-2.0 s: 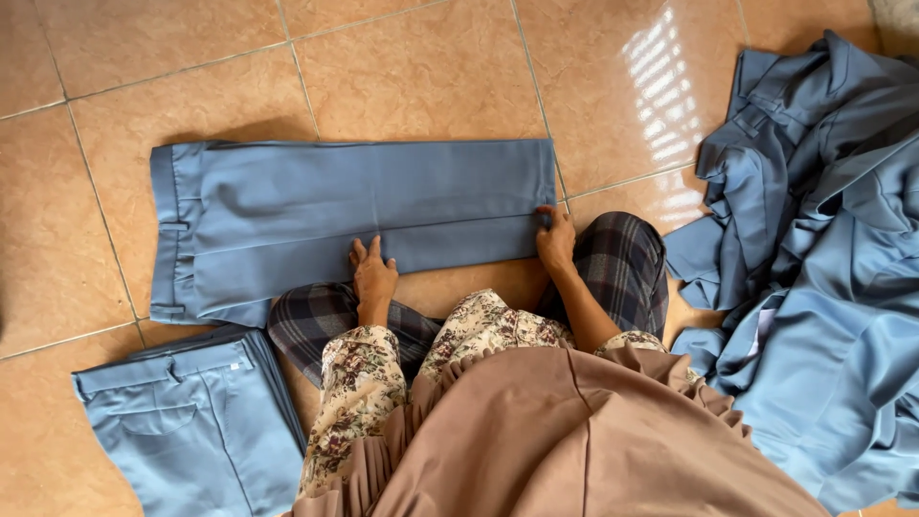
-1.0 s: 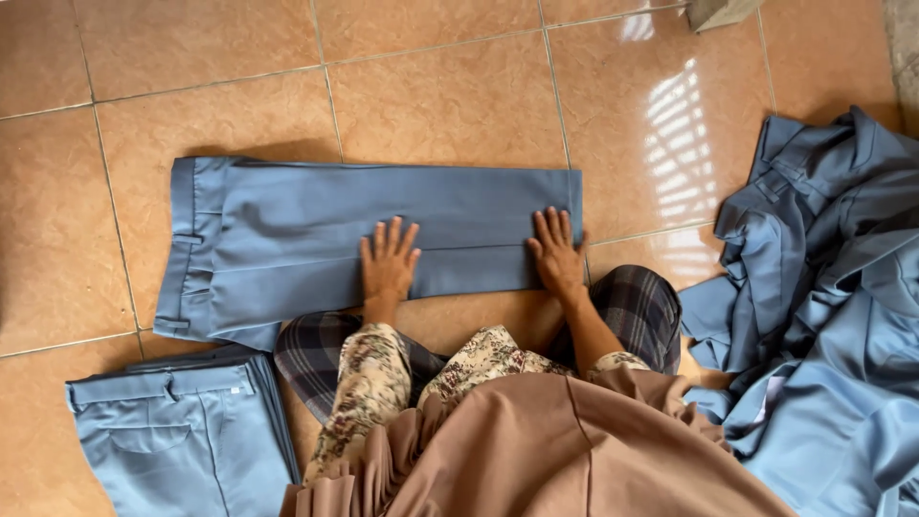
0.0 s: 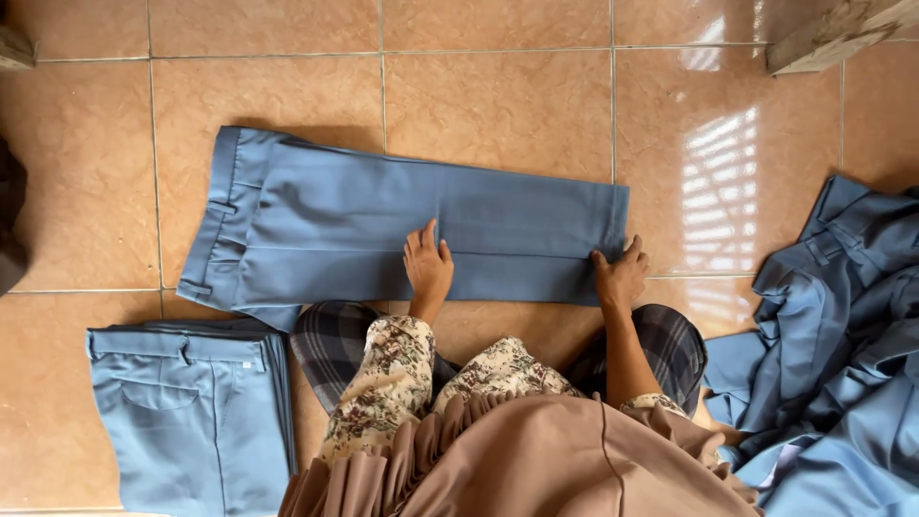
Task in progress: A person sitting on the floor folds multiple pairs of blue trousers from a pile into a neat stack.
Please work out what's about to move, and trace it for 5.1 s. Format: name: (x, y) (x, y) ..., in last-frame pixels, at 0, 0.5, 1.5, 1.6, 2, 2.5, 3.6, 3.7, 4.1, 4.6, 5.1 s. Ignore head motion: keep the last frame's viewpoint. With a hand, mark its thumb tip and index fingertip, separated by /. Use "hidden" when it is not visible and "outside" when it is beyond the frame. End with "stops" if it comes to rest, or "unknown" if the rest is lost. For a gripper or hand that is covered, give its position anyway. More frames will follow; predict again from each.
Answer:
blue trousers: (405, 230) (426, 226) (410, 228) (410, 232) (419, 232) (419, 232) (431, 227) (431, 232) (532, 243) (483, 224) (479, 224)
left hand: (443, 243)/(434, 220) (474, 244)/(459, 223) (427, 226)/(438, 234) (425, 233)/(413, 244) (491, 265)/(495, 239) (457, 253)/(455, 223) (469, 310)/(458, 274) (474, 314)/(463, 275) (561, 326)/(569, 288) (389, 247)/(387, 261) (398, 270)/(370, 255)
right hand: (594, 253)/(634, 237) (627, 227)/(641, 221) (467, 259)/(479, 231) (467, 262)/(475, 242) (517, 253)/(522, 230) (589, 241)/(615, 217) (609, 269)/(614, 273) (625, 269)/(627, 277) (672, 261)/(674, 260) (457, 301)/(455, 272) (487, 330)/(505, 288)

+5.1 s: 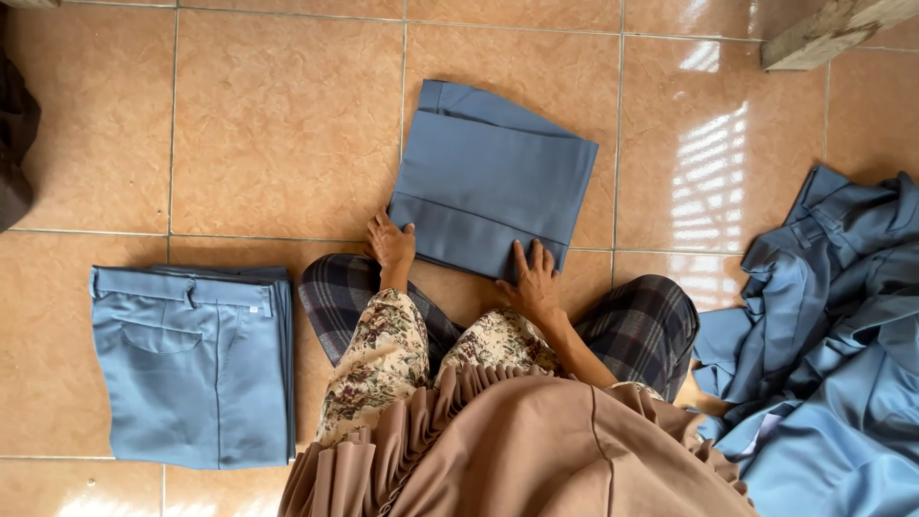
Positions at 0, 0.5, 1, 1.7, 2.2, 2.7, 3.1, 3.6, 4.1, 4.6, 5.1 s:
blue trousers: (492, 181) (475, 196) (446, 174) (521, 185) (509, 196) (421, 182) (152, 332) (217, 360) (206, 337) stops
left hand: (411, 226)/(383, 211) (422, 242)/(417, 241) (510, 194)/(489, 163) (492, 261)/(482, 267) (481, 261)/(470, 256) (318, 268)/(319, 244) (175, 471)/(140, 459) (238, 465)/(202, 469) (132, 485)/(101, 505) (198, 294)/(154, 290) (405, 194)/(380, 170)
right hand: (499, 283)/(518, 242) (516, 290)/(526, 240) (494, 273)/(489, 266) (538, 256)/(522, 261) (613, 193)/(606, 201) (493, 113)/(489, 103) (204, 250)/(221, 226) (268, 306)/(283, 277) (224, 301)/(201, 268) (246, 276)/(215, 241) (426, 203)/(432, 162)

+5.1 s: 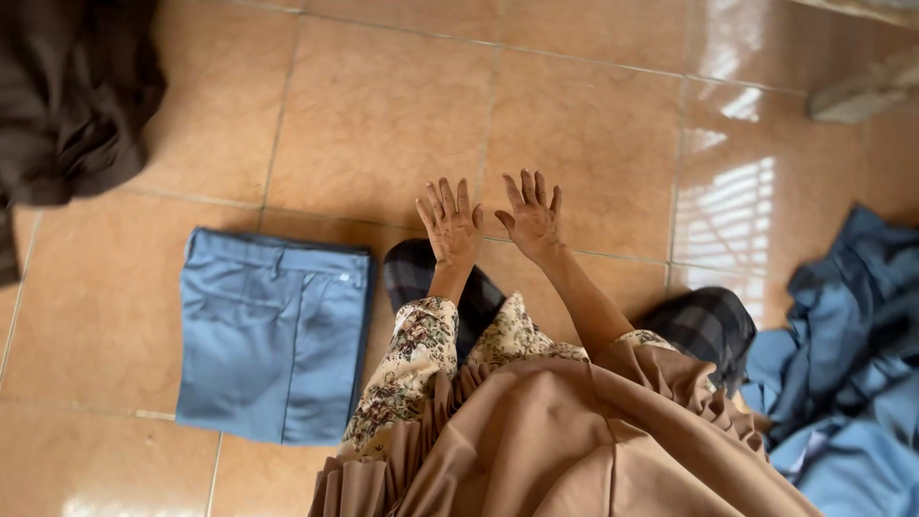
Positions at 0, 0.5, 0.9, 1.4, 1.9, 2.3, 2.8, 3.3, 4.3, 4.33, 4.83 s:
blue trousers: hidden outside outside outside outside outside outside outside (767, 332) (765, 329) (650, 251)
left hand: (480, 202)/(461, 177) (636, 242)/(631, 213) (747, 347)/(769, 326) (813, 401)/(834, 384) outside outside outside outside (622, 227)/(636, 225) (611, 229)/(626, 227) (432, 239)/(444, 232)
right hand: (497, 213)/(508, 175) (654, 245)/(687, 222) (764, 361)/(807, 363) outside outside outside outside outside (713, 275)/(712, 278) (706, 269)/(705, 272) (588, 248)/(581, 247)

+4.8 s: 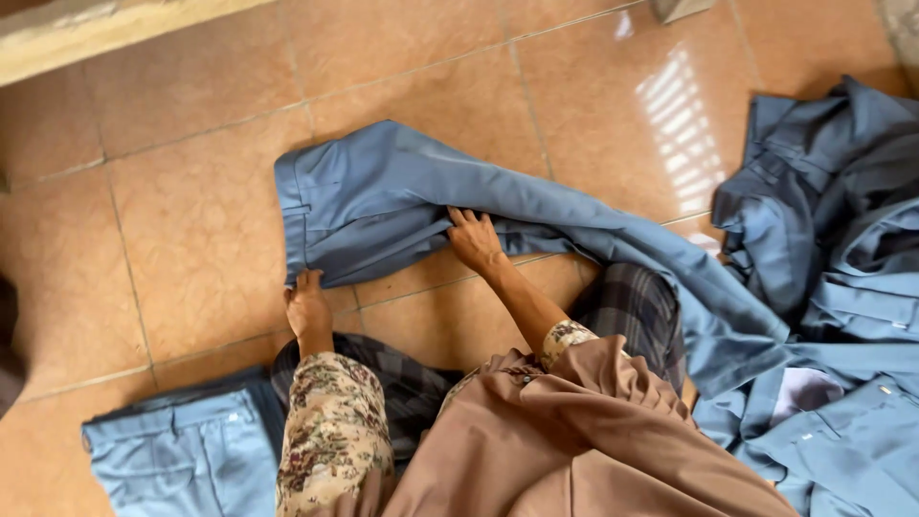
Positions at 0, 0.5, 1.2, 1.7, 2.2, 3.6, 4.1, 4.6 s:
blue trousers: (531, 208) (448, 228) (377, 265) (338, 244) (332, 241) (323, 279) (326, 282) (326, 289)
left hand: (311, 285)/(322, 273) (215, 323)/(229, 315) (380, 268)/(396, 279) (276, 242)/(302, 237) (235, 299)/(256, 308) (333, 331)/(336, 331) (344, 337)/(342, 334) (435, 290)/(431, 265)
right hand: (458, 233)/(455, 234) (454, 277)/(452, 276) (430, 299)/(432, 303) (522, 215)/(518, 220) (535, 272)/(518, 267) (516, 265)/(520, 262) (523, 282)/(528, 276) (451, 284)/(444, 259)

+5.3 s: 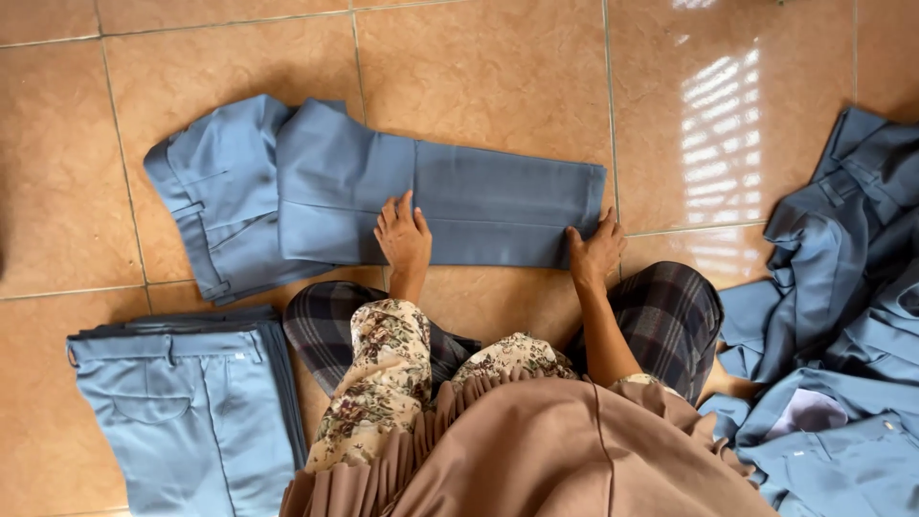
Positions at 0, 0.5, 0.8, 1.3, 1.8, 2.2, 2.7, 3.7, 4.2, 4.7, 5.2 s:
blue trousers: (373, 197) (404, 180) (495, 171) (444, 178) (423, 186) (423, 186) (423, 186) (520, 193) (539, 199) (523, 198) (523, 198)
left hand: (420, 211)/(412, 191) (462, 206)/(452, 185) (582, 211)/(580, 185) (509, 193)/(507, 179) (478, 206)/(475, 176) (449, 204)/(437, 180) (473, 181)/(472, 155) (533, 245)/(529, 214) (459, 198)/(472, 207) (453, 238)/(429, 213) (481, 244)/(477, 218)
right hand: (569, 228)/(611, 209) (614, 196)/(626, 185) (803, 163)/(810, 134) (553, 172)/(572, 133) (541, 192)/(551, 167) (586, 198)/(606, 177) (593, 161)/(609, 138) (710, 180)/(708, 173) (529, 212)/(529, 197) (552, 219)/(557, 201) (581, 236)/(602, 213)

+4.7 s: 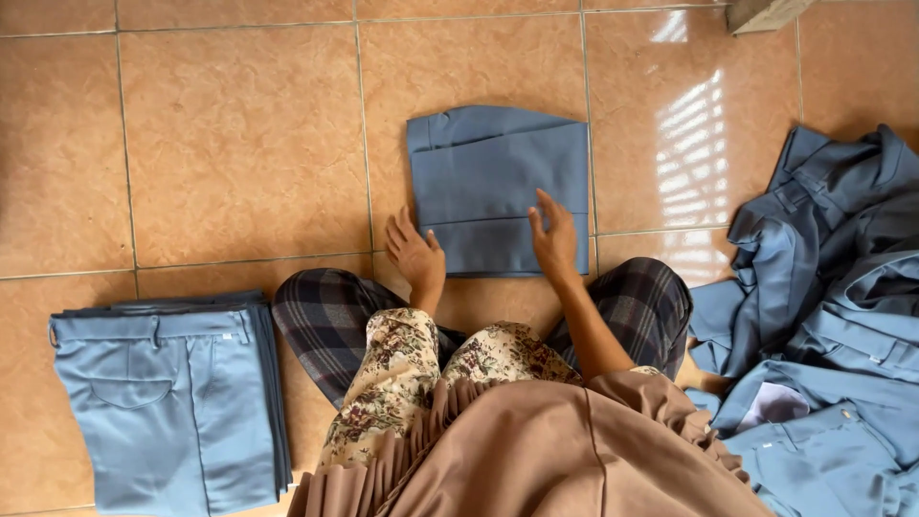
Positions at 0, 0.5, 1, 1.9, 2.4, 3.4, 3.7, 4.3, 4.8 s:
blue trousers: (500, 192) (500, 192) (500, 192) (500, 192) (508, 211) (482, 215) (476, 220) (394, 229) (73, 447)
left hand: (433, 232)/(409, 207) (461, 238)/(457, 212) (454, 242)/(453, 215) (451, 236)/(452, 208) (464, 256)/(431, 253) (438, 265)/(413, 260) (447, 275)/(420, 280) (347, 273)/(331, 256) outside
right hand: (530, 211)/(534, 194) (558, 230)/(577, 207) (520, 171)/(533, 141) (553, 225)/(574, 205) (524, 273)/(558, 230) (507, 267)/(484, 277) (503, 267)/(487, 277) (474, 196)/(486, 184) (161, 352)/(182, 302)

